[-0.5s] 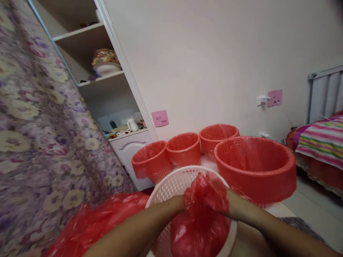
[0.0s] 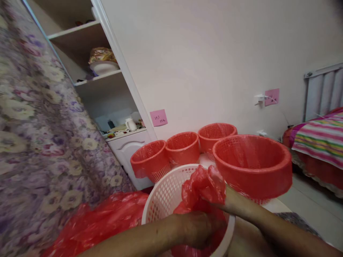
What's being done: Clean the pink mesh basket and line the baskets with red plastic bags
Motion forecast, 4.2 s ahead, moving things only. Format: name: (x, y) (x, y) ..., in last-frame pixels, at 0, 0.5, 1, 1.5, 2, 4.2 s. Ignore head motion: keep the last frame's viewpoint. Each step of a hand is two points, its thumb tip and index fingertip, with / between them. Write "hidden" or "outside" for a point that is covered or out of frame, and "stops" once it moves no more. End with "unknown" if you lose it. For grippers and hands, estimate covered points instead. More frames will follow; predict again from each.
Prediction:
red plastic bag with white stuffing: (200, 210) (200, 207) (195, 215) (183, 213) (178, 219) (192, 229)

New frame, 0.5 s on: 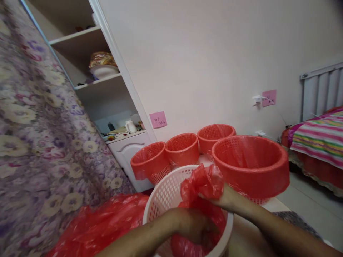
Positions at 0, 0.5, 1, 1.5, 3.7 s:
red plastic bag with white stuffing: (199, 207) (195, 214) (183, 212) (178, 218) (192, 229)
left hand: (214, 246)/(220, 242) (189, 191)/(185, 177) (123, 200)/(125, 195) (143, 198)/(149, 190) unknown
right hand: (197, 191)/(202, 192) (198, 193)/(197, 182) (228, 172)/(228, 160) (204, 189)/(196, 196) (230, 208)/(227, 183)

